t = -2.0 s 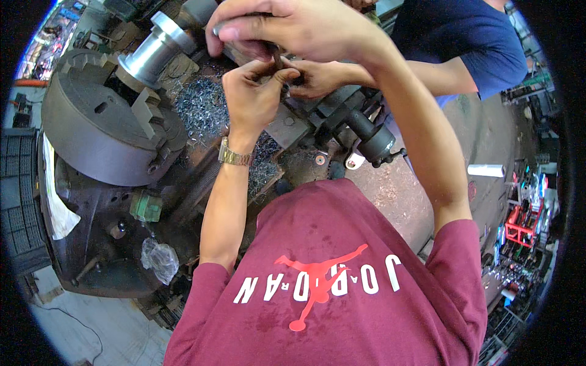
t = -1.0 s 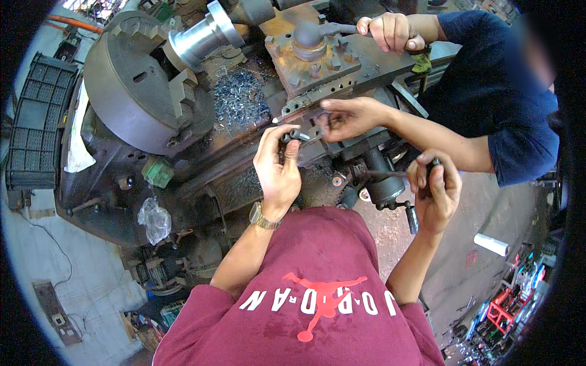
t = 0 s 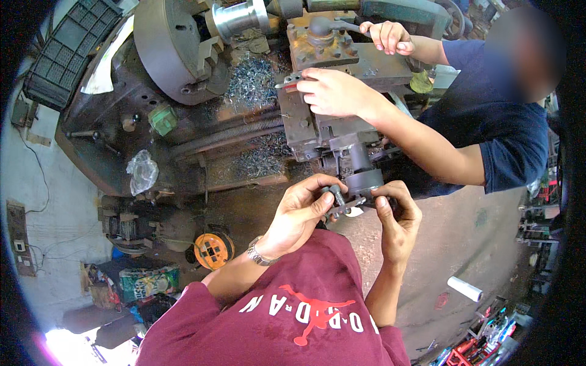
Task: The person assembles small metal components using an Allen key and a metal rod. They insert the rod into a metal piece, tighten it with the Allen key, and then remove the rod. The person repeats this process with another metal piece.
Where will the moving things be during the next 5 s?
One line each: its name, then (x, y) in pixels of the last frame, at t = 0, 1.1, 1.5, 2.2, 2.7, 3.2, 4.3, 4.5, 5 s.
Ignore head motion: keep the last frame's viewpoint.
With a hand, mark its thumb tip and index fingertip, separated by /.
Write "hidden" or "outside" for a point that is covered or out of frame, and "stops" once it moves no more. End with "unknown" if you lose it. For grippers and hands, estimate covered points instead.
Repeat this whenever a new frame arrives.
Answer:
small metal clamp plate with bolts: (337, 202) (260, 164) (277, 149) (264, 145) (269, 149) (275, 147) (273, 142) (273, 141) (271, 135)
long dark Allen key: (368, 196) (323, 187) (337, 188) (311, 204) (314, 208) (315, 201) hidden hidden (295, 158)
left hand: (332, 197)/(341, 187) (246, 164)/(255, 157) (265, 144)/(274, 142) (260, 141)/(265, 138) (266, 145)/(271, 143) (273, 142)/(277, 142) (273, 135)/(276, 137) (273, 135)/(277, 137) (261, 126)/(274, 131)
right hand: (376, 199)/(374, 193) (315, 188)/(312, 188) (323, 193)/(322, 192) (297, 204)/(301, 204) (300, 205)/(308, 210) (301, 198)/(308, 202) (286, 134)/(291, 110) (287, 138)/(291, 124) (282, 160)/(286, 150)

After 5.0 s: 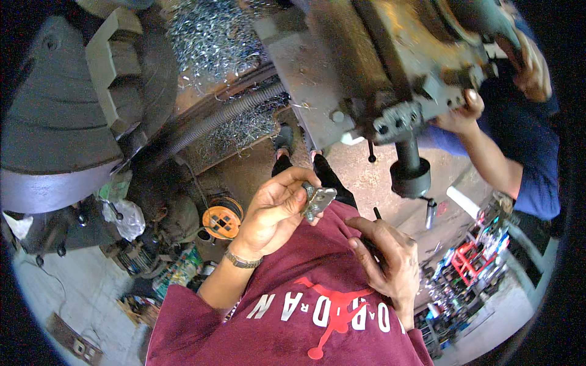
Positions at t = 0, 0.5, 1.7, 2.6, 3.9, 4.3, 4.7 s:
small metal clamp plate with bolts: (319, 201) (393, 265) (454, 296) (505, 243) (453, 276) (404, 298) (351, 302)
long dark Allen key: (372, 245) (401, 297) (442, 303) (498, 253) (450, 280) (417, 300) (408, 295)
left hand: (299, 194)/(314, 179) (388, 262)/(398, 247) (456, 297)/(459, 294) (506, 244)/(505, 240) (449, 283)/(447, 279) (397, 302)/(400, 297) (343, 306)/(347, 301)
right hand: (350, 244)/(351, 224) (377, 294)/(411, 265) (449, 294)/(453, 291) (504, 247)/(502, 240) (451, 277)/(451, 271) (406, 306)/(401, 296) (359, 308)/(347, 300)

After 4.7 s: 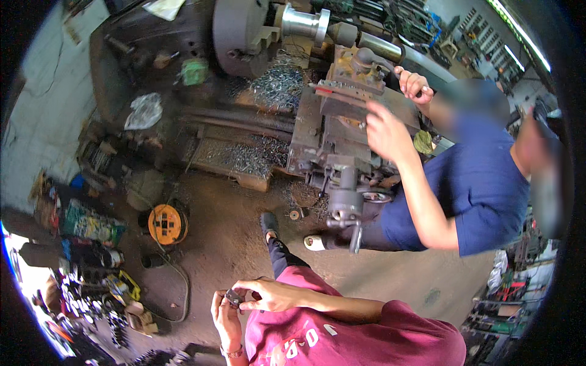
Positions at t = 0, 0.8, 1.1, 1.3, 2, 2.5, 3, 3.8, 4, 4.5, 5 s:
small metal clamp plate with bolts: (234, 297) (249, 177) (259, 164) (256, 157) (263, 159) (265, 164) (271, 168) (279, 172) (275, 170) (266, 164) (250, 162)
long dark Allen key: (307, 335) (284, 234) (275, 192) (270, 190) (278, 190) (276, 194) (282, 200) (286, 204) hidden hidden hidden
left hand: (223, 296)/(231, 296) (244, 169)/(241, 174) (260, 158)/(259, 158) (258, 151)/(259, 146) (254, 154)/(257, 147) (258, 170)/(255, 155) (256, 172)/(251, 166) (270, 174)/(269, 170) (273, 194)/(271, 189) (267, 175)/(261, 165) (248, 166)/(243, 161)
right hand: (240, 308)/(232, 291) (254, 182)/(254, 177) (263, 167)/(259, 169) (259, 166)/(256, 167) (266, 168)/(265, 159) (263, 173)/(264, 167) (267, 178)/(271, 170) (272, 185)/(278, 171) (280, 193)/(282, 180) (266, 168)/(264, 157) (257, 167)/(248, 155)

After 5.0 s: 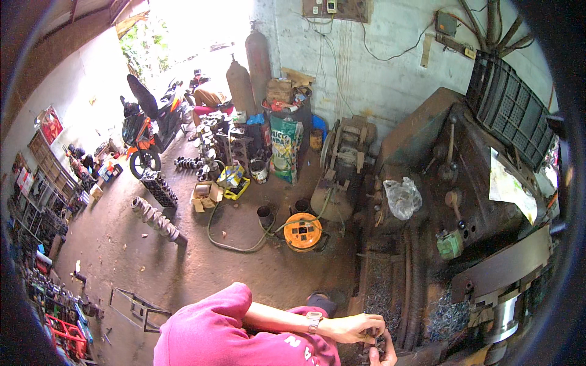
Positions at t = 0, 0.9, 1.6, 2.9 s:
small metal clamp plate with bolts: (376, 342) (391, 346) (385, 329) hidden
long dark Allen key: hidden hidden (400, 361) (370, 361)
left hand: (373, 342)/(378, 336) (380, 351)/(396, 336) (382, 325)/(387, 323) (386, 339)/(381, 333)
right hand: (373, 349)/(383, 337) (384, 350)/(403, 346) outside outside/(368, 363)

